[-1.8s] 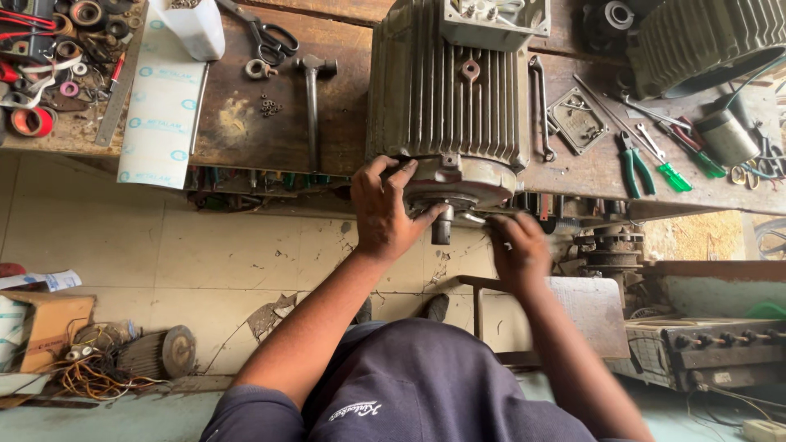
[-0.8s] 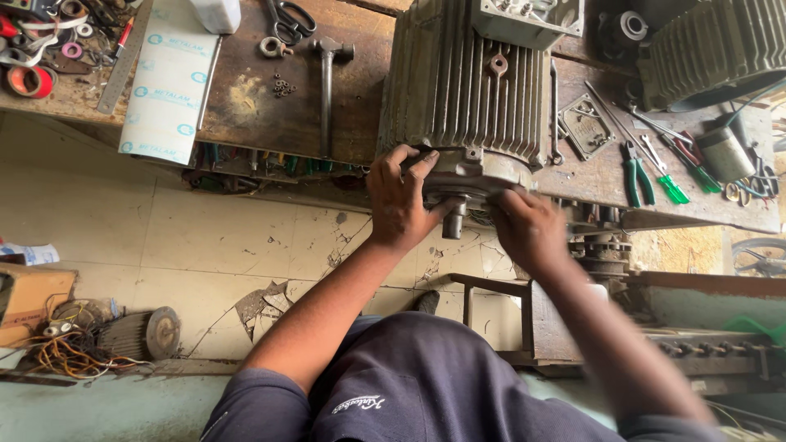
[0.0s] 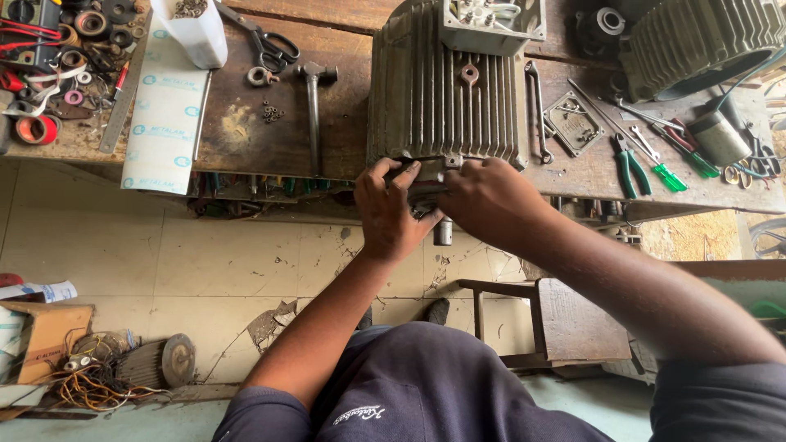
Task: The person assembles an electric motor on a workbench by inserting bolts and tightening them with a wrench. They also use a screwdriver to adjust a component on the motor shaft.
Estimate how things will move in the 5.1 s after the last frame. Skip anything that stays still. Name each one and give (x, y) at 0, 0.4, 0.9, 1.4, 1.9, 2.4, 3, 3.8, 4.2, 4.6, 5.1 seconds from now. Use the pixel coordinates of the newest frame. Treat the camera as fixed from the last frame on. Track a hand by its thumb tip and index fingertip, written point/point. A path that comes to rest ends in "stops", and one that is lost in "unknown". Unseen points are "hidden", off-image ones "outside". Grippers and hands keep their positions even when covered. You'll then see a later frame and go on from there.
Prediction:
small open-ended wrench: hidden hidden (477, 225) hidden hidden hidden hidden hidden (459, 227) hidden hidden
left hand: (446, 206)/(413, 165) (448, 209)/(414, 166) (451, 212)/(413, 165) (447, 209)/(418, 166) (454, 207)/(415, 165) (451, 212)/(413, 165) (447, 203)/(419, 165) (455, 204)/(417, 165) (449, 208)/(415, 165) (454, 212)/(417, 166) (437, 192)/(418, 162)
right hand: (445, 197)/(449, 196) (463, 207)/(460, 200) (485, 228)/(490, 222) (456, 198)/(463, 201) (478, 205)/(475, 207) (487, 220)/(487, 213) (450, 203)/(452, 201) (484, 194)/(478, 196) (462, 228)/(466, 219) (466, 201)/(457, 194) (444, 213)/(446, 201)

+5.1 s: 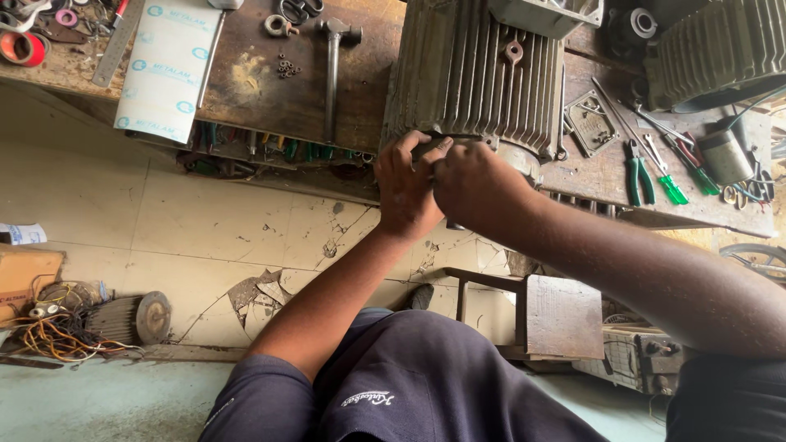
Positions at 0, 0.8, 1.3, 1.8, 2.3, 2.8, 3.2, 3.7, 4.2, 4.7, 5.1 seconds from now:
small open-ended wrench: hidden (475, 204) (481, 205) (488, 206) (495, 207) (497, 211) (498, 213) (500, 216) (557, 194) (551, 127) (551, 127)
left hand: (456, 174)/(444, 139) (465, 195)/(441, 142) (470, 199)/(445, 143) (468, 193)/(447, 141) (468, 197)/(441, 141) (466, 199)/(447, 143) (473, 197)/(447, 142) (468, 197)/(439, 142) (447, 193)/(430, 147) (406, 196)/(355, 171) (385, 222)/(389, 231)
right hand: (460, 197)/(464, 184) (469, 206)/(478, 202) (492, 187)/(472, 182) (485, 180)/(465, 180) (499, 214)/(507, 207) (473, 189)/(471, 177) (505, 192)/(496, 186) (507, 230)/(511, 221) (556, 203)/(553, 195) (521, 184)/(531, 172) (584, 188)/(591, 182)

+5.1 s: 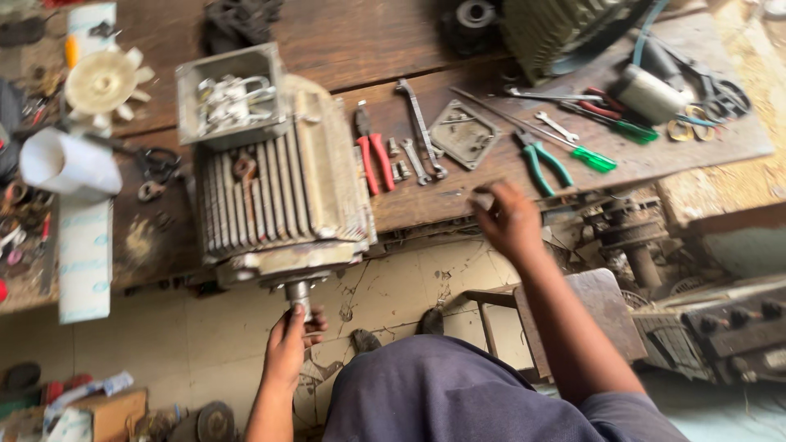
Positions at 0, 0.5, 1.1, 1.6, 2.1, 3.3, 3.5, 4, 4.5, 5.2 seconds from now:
steel bolt: (395, 172) (395, 172) (395, 172) (406, 193) (417, 215) (380, 228) (373, 255) (350, 268) (360, 268) (375, 277)
round motor end cover: (292, 263) (292, 263) (288, 265) (287, 262) (290, 261) (270, 269) stops
left hand: (298, 309)/(315, 311) (304, 309)/(303, 322) (245, 288)/(233, 280) (250, 280)/(244, 268) (268, 278)/(249, 253) (256, 291)/(225, 252) (255, 278)/(225, 238) (249, 280)/(232, 247) (250, 290)/(236, 256) (252, 296)/(245, 261)
right hand: (471, 204)/(478, 194) (496, 202)/(506, 188) (356, 288)/(338, 270) (401, 169)/(396, 164) (419, 219)/(424, 207) (382, 249)/(388, 235) (376, 277)/(377, 264) (360, 276)/(356, 267) (361, 280)/(365, 272) (375, 288)/(383, 278)

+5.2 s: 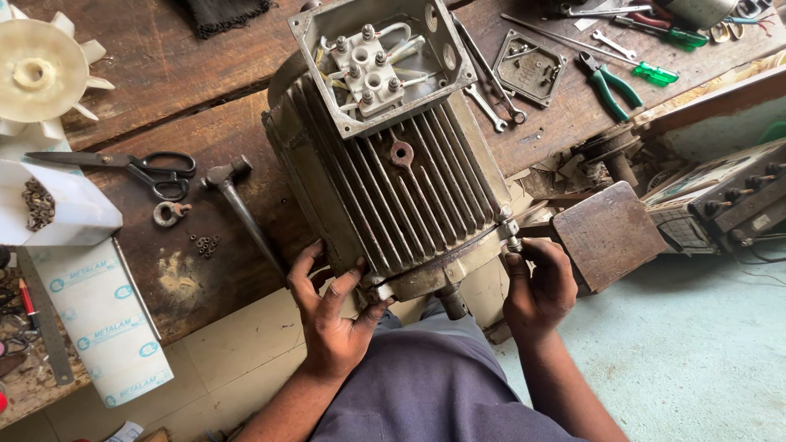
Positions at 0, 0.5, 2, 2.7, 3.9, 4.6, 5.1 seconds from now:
steel bolt: (513, 243) (515, 245) (504, 230) (516, 252) (513, 248) (519, 239) (520, 243)
round motor end cover: (442, 271) (442, 271) (426, 259) (450, 287) (443, 274) stops
left hand: (391, 302)/(364, 265) (393, 307)/(363, 272) (378, 260)/(407, 254) (427, 321)/(411, 268) (358, 263)/(410, 251) (363, 283)/(394, 265) (360, 293)/(397, 271)
right hand: (511, 254)/(527, 242) (516, 248)/(524, 251) (504, 241)/(510, 234) (519, 257)/(526, 253) (515, 262)/(526, 250) (516, 250)/(531, 241) (523, 250)/(527, 243)

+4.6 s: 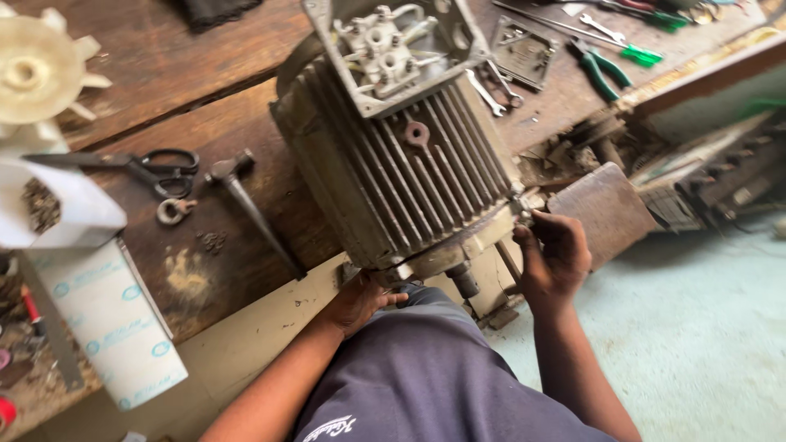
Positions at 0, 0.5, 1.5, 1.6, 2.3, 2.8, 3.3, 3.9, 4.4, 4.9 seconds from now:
left hand: (371, 271)/(399, 253) (369, 281)/(403, 258) (369, 284)/(400, 267) (366, 282)/(399, 266) (362, 282)/(399, 261) (368, 269)/(404, 249) (368, 268)/(407, 251) (368, 266)/(408, 250) (367, 264)/(407, 246) (355, 261)/(394, 243)
right hand: (522, 228)/(536, 218) (530, 227)/(533, 220) (520, 232)/(529, 222) (522, 228)/(528, 223) (542, 225)/(521, 246) (537, 221)/(531, 227) (531, 223)/(541, 214) (528, 220)/(533, 213) (537, 212)/(531, 213) (505, 220)/(517, 210)

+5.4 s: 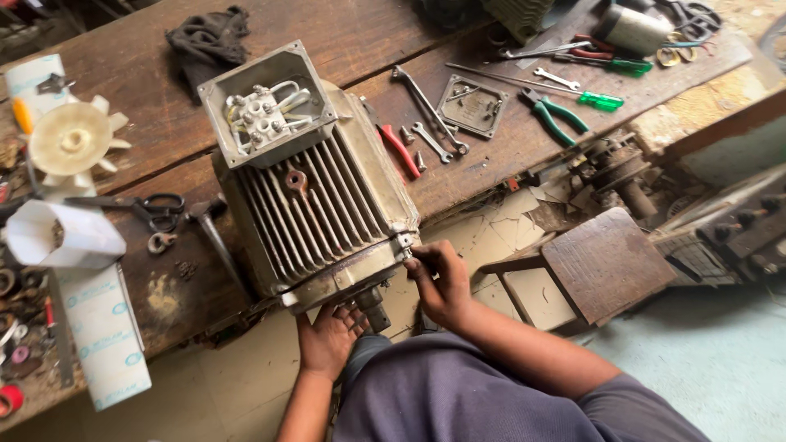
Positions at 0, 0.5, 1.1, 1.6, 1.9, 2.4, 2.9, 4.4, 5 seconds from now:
steel bolt: (420, 161) (420, 161) (420, 161) (420, 161) (420, 161) (374, 223) (313, 304) (338, 318) (329, 314)
left hand: (297, 303)/(346, 289) (296, 323)/(272, 313) (292, 301)/(280, 298) (290, 301)/(279, 299) (288, 302)/(277, 301) (285, 323)/(271, 313) (293, 302)/(290, 290) (322, 323)/(338, 315) (318, 322)/(333, 316)
right hand: (405, 266)/(416, 256) (399, 258)/(406, 248) (422, 267)/(405, 258) (424, 268)/(400, 262) (403, 263)/(403, 256) (414, 168)/(414, 160) (363, 320)/(328, 313) (358, 318)/(360, 323) (343, 318)/(362, 320)

